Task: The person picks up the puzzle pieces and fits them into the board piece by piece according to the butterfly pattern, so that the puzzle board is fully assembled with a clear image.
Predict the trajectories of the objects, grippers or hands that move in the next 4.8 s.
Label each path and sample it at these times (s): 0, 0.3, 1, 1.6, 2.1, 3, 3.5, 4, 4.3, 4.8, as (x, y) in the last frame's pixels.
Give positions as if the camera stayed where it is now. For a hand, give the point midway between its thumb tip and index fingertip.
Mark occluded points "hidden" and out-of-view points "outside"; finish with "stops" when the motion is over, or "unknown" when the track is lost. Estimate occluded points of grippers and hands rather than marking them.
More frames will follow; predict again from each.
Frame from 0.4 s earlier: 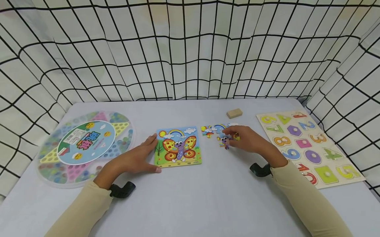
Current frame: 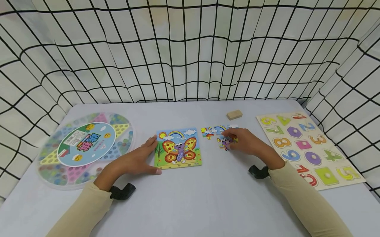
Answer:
purple butterfly face puzzle piece: (225, 142) (225, 143) (224, 144) (222, 144) (217, 142) (201, 140) (189, 143) (182, 145) (179, 146) (178, 147)
right hand: (217, 140) (217, 140) (217, 138) (215, 137) (209, 134) (195, 132) (183, 134) (174, 136) (171, 137) (168, 140)

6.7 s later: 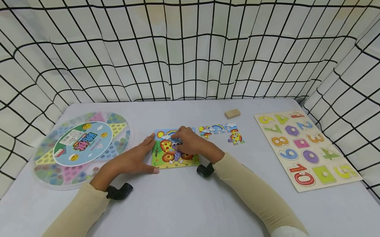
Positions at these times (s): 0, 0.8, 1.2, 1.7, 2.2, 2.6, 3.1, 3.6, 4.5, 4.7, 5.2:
right hand: (165, 143) (170, 137) (179, 131) (194, 130) (207, 129) (214, 129) (221, 130) (230, 130) (230, 136) (231, 137) (227, 137)

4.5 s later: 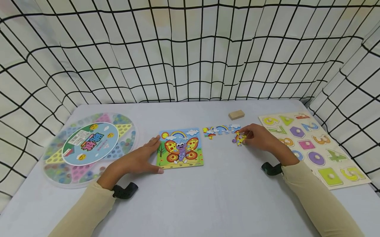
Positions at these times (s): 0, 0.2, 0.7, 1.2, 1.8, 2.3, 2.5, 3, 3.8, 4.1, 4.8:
yellow butterfly wing puzzle piece: (240, 139) (240, 139) (237, 139) (230, 135) (215, 134) (202, 138) (197, 138) (191, 141) (190, 144) stops
right hand: (234, 137) (235, 138) (231, 138) (222, 135) (208, 133) (196, 135) (190, 136) (183, 139) (182, 141) stops

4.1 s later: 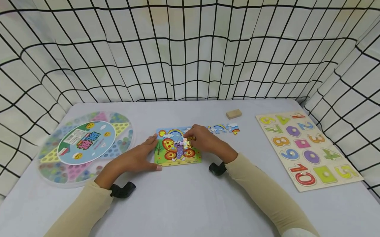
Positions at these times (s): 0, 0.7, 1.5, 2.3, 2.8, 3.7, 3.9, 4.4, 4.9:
right hand: (179, 140) (179, 140) (179, 141) (179, 140) (188, 132) (197, 130) (197, 130) (198, 130) (200, 127)

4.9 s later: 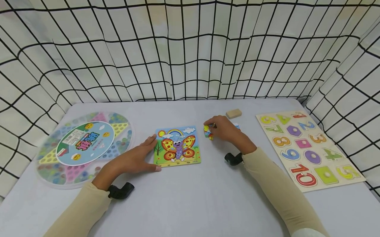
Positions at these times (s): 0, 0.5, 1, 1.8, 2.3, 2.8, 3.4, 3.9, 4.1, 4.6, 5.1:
sun puzzle piece: (208, 132) (193, 128) (182, 130) (172, 130) (164, 134) stops
right hand: (199, 127) (185, 124) (175, 126) (164, 126) (157, 130) (155, 133) (156, 135) (156, 135) (159, 132) (184, 124) (207, 123)

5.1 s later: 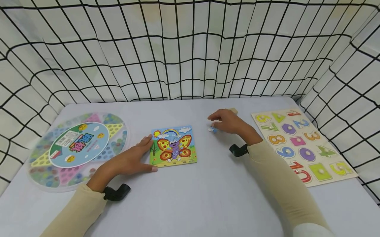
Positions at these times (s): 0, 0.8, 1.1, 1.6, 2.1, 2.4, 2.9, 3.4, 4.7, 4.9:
rainbow puzzle piece: (213, 128) (215, 129) (214, 128) (214, 129) (205, 129) (197, 127) (192, 126) (184, 128) (171, 133) (170, 134)
right hand: (203, 122) (209, 125) (208, 125) (207, 127) (199, 124) (190, 121) (185, 121) (177, 123) (163, 129) (164, 130)

